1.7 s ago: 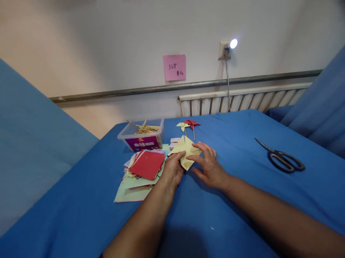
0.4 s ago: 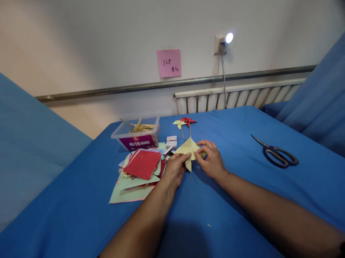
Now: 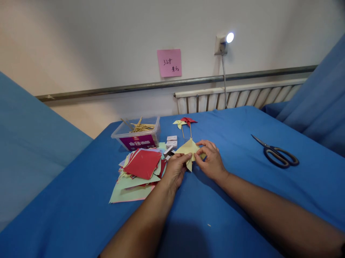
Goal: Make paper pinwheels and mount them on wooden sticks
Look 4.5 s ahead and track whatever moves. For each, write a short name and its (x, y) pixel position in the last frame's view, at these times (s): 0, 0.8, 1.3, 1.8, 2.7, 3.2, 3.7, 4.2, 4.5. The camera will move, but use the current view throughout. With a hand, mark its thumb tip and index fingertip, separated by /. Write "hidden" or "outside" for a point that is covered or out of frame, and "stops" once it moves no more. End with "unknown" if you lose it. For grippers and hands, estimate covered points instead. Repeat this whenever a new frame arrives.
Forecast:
large yellow paper pinwheel: (190, 153) (189, 152) (196, 157) (197, 153) (186, 150) (190, 151) stops
left hand: (193, 154)/(188, 157) (193, 154)/(188, 156) (196, 159)/(192, 154) (191, 153)/(190, 149) (187, 151)/(185, 146) (192, 153)/(191, 148) (194, 154)/(192, 148) stops
right hand: (196, 154)/(197, 157) (195, 155)/(197, 158) (196, 152)/(197, 147) (196, 150)/(200, 145) (198, 158)/(195, 143) (196, 154)/(197, 156) stops

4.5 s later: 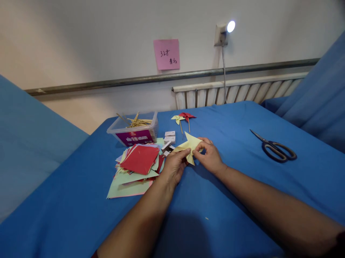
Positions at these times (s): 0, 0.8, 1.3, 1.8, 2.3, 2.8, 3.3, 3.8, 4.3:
large yellow paper pinwheel: (190, 146) (192, 153) (194, 152) (194, 148) (182, 146) (186, 146) (186, 146) (189, 147) (189, 147)
left hand: (193, 150)/(191, 146) (192, 155)/(192, 152) (191, 152)/(189, 150) (194, 151)/(193, 147) (181, 147)/(179, 140) (185, 149)/(185, 143) (187, 149)/(187, 145) (190, 150)/(190, 147) (192, 151)/(190, 148)
right hand: (195, 151)/(196, 154) (194, 147)/(194, 139) (192, 150)/(195, 144) (194, 146)/(198, 142) (196, 154)/(191, 143) (190, 154)/(190, 152) (190, 153)/(191, 154) (194, 150)/(196, 153) (193, 150)/(195, 153)

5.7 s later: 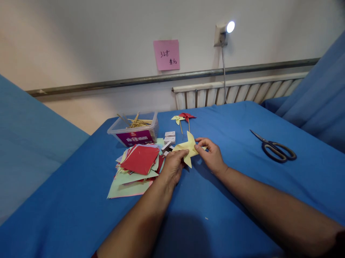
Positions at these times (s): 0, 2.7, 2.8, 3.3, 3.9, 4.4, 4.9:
large yellow paper pinwheel: (190, 148) (175, 142) (174, 142) (174, 141) (173, 140) (176, 141) (176, 141)
small dark box of pins: (167, 147) (177, 157) (177, 156) (177, 155) (180, 155) stops
left hand: (191, 151)/(191, 149) (175, 143)/(173, 142) (175, 143)/(173, 141) (175, 142)/(173, 142) (174, 142)/(172, 142) (176, 143)/(174, 144) (177, 143)/(175, 144)
right hand: (195, 147)/(198, 148) (182, 155)/(179, 151) (181, 152)/(179, 149) (183, 149)/(180, 146) (187, 141)/(186, 146) (193, 146)/(195, 146) (195, 147)/(193, 148)

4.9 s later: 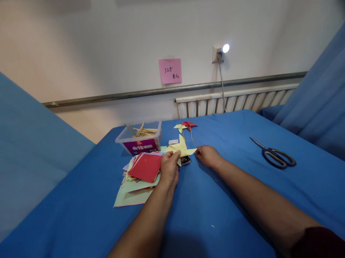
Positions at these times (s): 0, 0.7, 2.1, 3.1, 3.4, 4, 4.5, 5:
large yellow paper pinwheel: (182, 148) (184, 150) (181, 149) (185, 150) (185, 150) (191, 151) stops
left hand: (182, 150)/(180, 151) (184, 152)/(180, 155) (182, 151)/(179, 154) (186, 152)/(183, 155) (186, 152)/(183, 155) (190, 153)/(186, 156) (192, 153)/(189, 154) (191, 152)/(189, 152)
right hand: (198, 154)/(197, 155) (201, 155)/(201, 156) (203, 157)/(203, 158) (194, 148)/(194, 148) (196, 148)/(197, 148) (195, 147)/(194, 153) (193, 151)/(190, 150) (193, 151)/(190, 150)

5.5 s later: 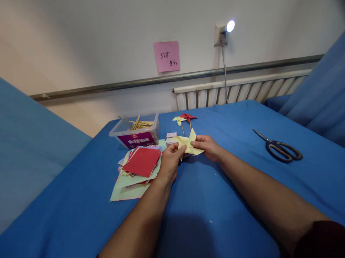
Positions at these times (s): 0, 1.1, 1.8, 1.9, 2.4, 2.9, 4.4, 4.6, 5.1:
right hand: (191, 144)/(189, 144) (188, 144)/(190, 146) (190, 142)/(190, 141) (191, 140)/(194, 137) (187, 144)/(188, 145) (188, 145)/(189, 146) (188, 145)/(187, 143) (189, 145)/(187, 145) (189, 144)/(188, 146)

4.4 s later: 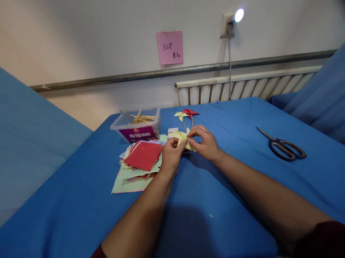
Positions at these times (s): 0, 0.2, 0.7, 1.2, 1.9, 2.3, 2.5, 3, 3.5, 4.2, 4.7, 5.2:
left hand: (188, 141)/(183, 143) (189, 141)/(184, 144) (190, 142)/(185, 144) (187, 141)/(182, 142) (182, 140)/(179, 143) stops
right hand: (190, 140)/(189, 139) (190, 141)/(189, 141) (190, 140)/(189, 141) (195, 130)/(195, 129) (193, 140)/(195, 141) (196, 149)/(196, 152) (196, 146)/(197, 148) (198, 146)/(197, 146) (198, 148)/(199, 149) (198, 146)/(197, 148) (199, 146)/(196, 147) unknown

